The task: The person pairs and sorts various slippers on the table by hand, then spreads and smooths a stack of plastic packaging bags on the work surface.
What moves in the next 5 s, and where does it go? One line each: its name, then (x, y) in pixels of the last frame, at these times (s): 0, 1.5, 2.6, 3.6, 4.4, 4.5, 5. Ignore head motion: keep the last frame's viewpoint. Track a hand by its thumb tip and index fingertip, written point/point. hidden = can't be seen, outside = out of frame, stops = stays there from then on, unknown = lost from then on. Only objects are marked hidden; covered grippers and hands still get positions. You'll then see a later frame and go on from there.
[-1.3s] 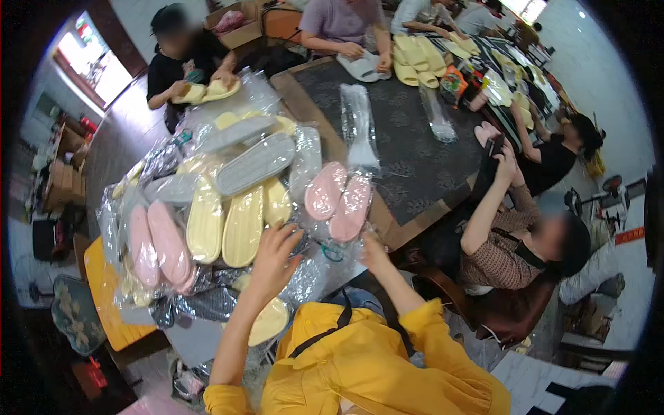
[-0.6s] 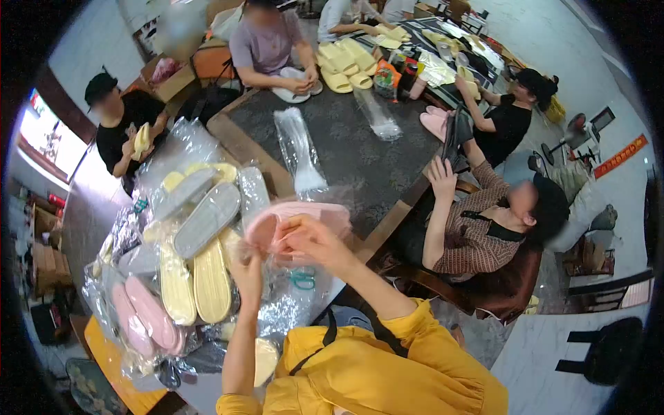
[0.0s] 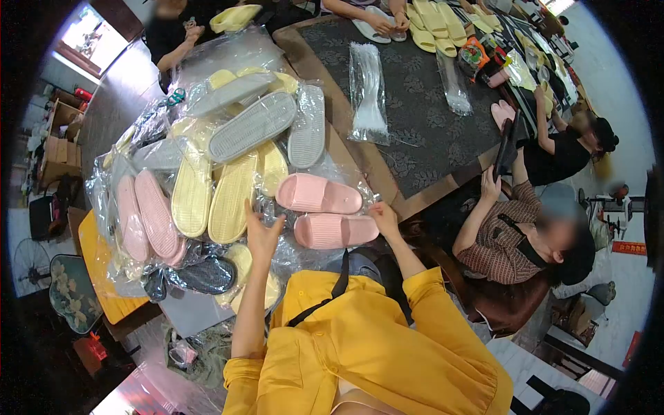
pair of pink slippers: (327, 212) (331, 218) (404, 185) (394, 160) stops
clear plastic bag: (324, 212) (309, 217) (292, 225) (287, 229) (293, 297) (288, 301) (294, 319)
left hand: (278, 218)/(247, 201) (253, 228)/(258, 226) (234, 229)/(238, 231) (259, 249)/(257, 249) (293, 320)/(293, 301) (292, 323)/(289, 303) (277, 340)/(273, 323)
right hand: (372, 210)/(372, 208) (365, 234)/(370, 213) (438, 195)/(433, 197) (273, 181)/(272, 175) (281, 264)/(281, 248) (273, 269)/(272, 246) (244, 276)/(240, 263)

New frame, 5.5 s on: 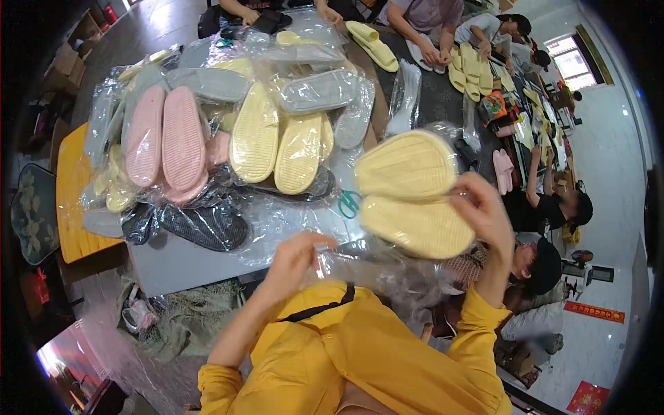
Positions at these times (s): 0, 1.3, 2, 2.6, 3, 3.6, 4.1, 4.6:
pair of yellow slippers: (413, 195) (318, 190) (315, 194) (323, 191) (358, 188) (411, 159) (412, 164) (412, 164)
clear plastic bag: (413, 195) (319, 192) (314, 193) (318, 193) (320, 191) (303, 204) (303, 212) (311, 212)
left hand: (312, 253)/(331, 243) (270, 162)/(275, 163) (253, 160)/(259, 164) (251, 161)/(261, 163) (240, 163)/(245, 176) (230, 183)/(232, 190) (222, 201)/(227, 208) (245, 208)/(248, 211)
right hand: (453, 202)/(451, 187) (381, 179)/(379, 169) (348, 196)/(358, 176) (360, 189)/(362, 156) (401, 192)/(401, 177) (421, 177)/(431, 170) (373, 171)/(367, 155) (372, 166)/(376, 144)

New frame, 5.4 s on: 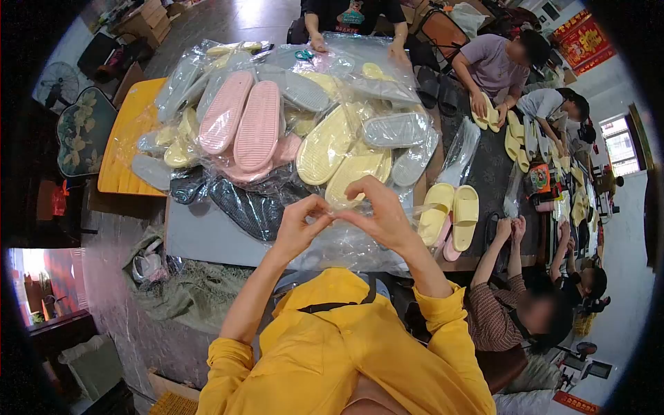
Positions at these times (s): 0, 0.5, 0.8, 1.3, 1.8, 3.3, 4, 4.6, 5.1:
clear plastic bag: (342, 237) (341, 231) (348, 224) (354, 222) (359, 223) (336, 238) (338, 253) (331, 235) (334, 228)
pair of yellow slippers: (341, 159) (341, 159) (341, 159) (341, 159) (341, 159) (341, 159) (341, 159) (341, 159) (334, 134)
clear plastic bag: (341, 159) (341, 159) (341, 159) (341, 159) (341, 159) (341, 159) (341, 159) (341, 159) (334, 134)
left hand: (334, 217)/(328, 210) (344, 206)/(346, 190) (317, 179)/(324, 181) (261, 186)/(273, 184) (257, 197)/(266, 191) (299, 269)/(293, 232) (310, 266)/(323, 258) (285, 241)/(294, 240) (275, 223)/(282, 224)
right hand: (347, 205)/(349, 195) (355, 197)/(356, 191) (382, 206)/(392, 190) (426, 206)/(433, 187) (436, 198)/(436, 185) (403, 214)/(395, 208) (352, 260)/(348, 250) (363, 172)/(364, 178) (373, 131)/(370, 132)

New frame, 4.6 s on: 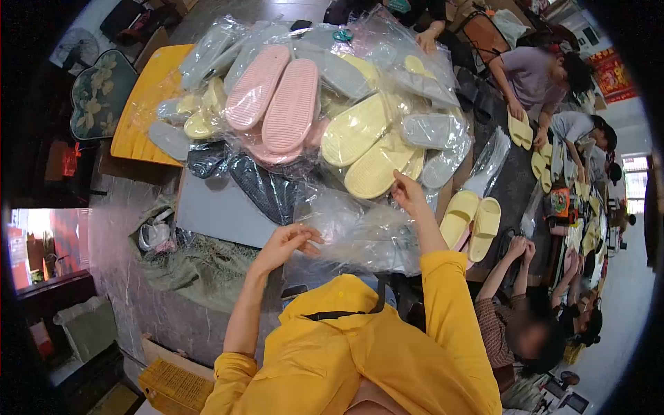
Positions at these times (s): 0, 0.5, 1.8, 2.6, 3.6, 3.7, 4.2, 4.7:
clear plastic bag: (358, 233) (358, 224) (349, 213) hidden hidden hidden hidden hidden
pair of yellow slippers: (369, 147) (373, 126) (429, 196) (355, 195) (359, 213) (360, 214) (357, 213) (354, 214)
clear plastic bag: (369, 147) (373, 126) (425, 201) (355, 197) (359, 213) (360, 214) (357, 213) (354, 214)
left hand: (309, 234)/(317, 234) (298, 211)/(305, 213) (312, 191)/(318, 191) (313, 196)/(316, 192) (312, 184)/(323, 186) (312, 183)/(322, 185) (298, 197)/(299, 177) outside/(99, 403)
right hand: (395, 169)/(395, 176) (416, 131)/(411, 131) (497, 155)/(482, 145) (351, 208)/(366, 186) (359, 216)/(367, 213) (358, 219)/(366, 214) (353, 220)/(360, 214) (351, 221)/(359, 213)

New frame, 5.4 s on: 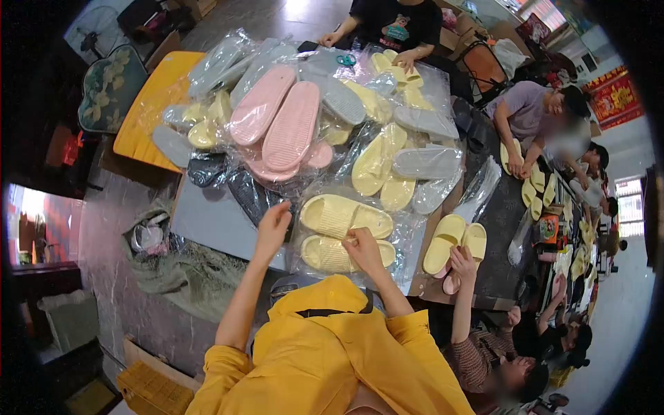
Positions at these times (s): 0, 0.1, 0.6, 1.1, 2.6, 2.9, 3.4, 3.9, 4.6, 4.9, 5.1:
pair of yellow slippers: (347, 236) (348, 235) (358, 236) (358, 237) (443, 255) (473, 249) (484, 243) stops
clear plastic bag: (347, 236) (348, 235) (356, 236) (353, 237) (356, 238) (358, 233) (368, 240) (364, 233) (366, 234) (358, 234) (354, 229)
left hand: (289, 214)/(288, 204) (296, 213)/(289, 204) (313, 197)/(308, 197) (310, 196)/(309, 194) (302, 193)/(303, 193) (306, 194)/(307, 196) (316, 203)/(318, 205) (314, 210)/(318, 209) (313, 215)/(318, 206) (309, 213)/(310, 208) (294, 199)/(297, 191)
right hand: (344, 243)/(350, 233) (346, 244)/(351, 233) (352, 249)/(354, 237) (400, 233)/(414, 228) (460, 280)/(471, 281) (470, 274)/(470, 285) (409, 216)/(411, 208) (403, 223)/(407, 218) (409, 211)/(411, 181) (405, 209)/(410, 203) (407, 209)/(416, 204)

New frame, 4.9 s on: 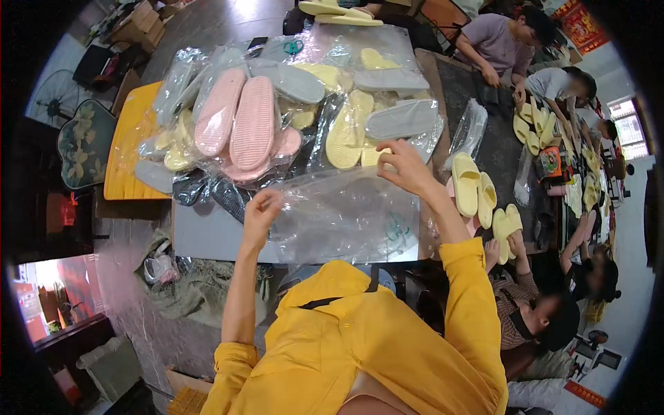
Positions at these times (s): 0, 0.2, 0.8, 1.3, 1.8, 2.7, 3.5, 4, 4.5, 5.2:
clear plastic bag: (337, 210) (331, 206) (347, 203) (350, 208) (351, 213) (343, 225) (340, 241) (347, 226) (333, 219) hidden
bagged pair of black slippers: hidden hidden hidden hidden hidden (332, 174) (337, 177) (376, 161) (385, 190) (356, 218)
left hand: (282, 202)/(283, 197) (265, 192)/(268, 184) (281, 195)/(284, 196) (305, 202)/(302, 196) (308, 234)/(300, 192) (292, 219)/(294, 222) (295, 239)/(297, 243) (295, 223)/(298, 228) (307, 208)/(309, 216) (297, 204)/(297, 203)
right hand: (382, 172)/(385, 165) (381, 172)/(388, 164) (402, 169)/(401, 164) (353, 158)/(351, 136) (352, 169)/(354, 162) (398, 214)/(397, 195) (376, 168)/(376, 168) (448, 142)/(441, 133) (326, 225)/(335, 202) (411, 219)/(409, 213)

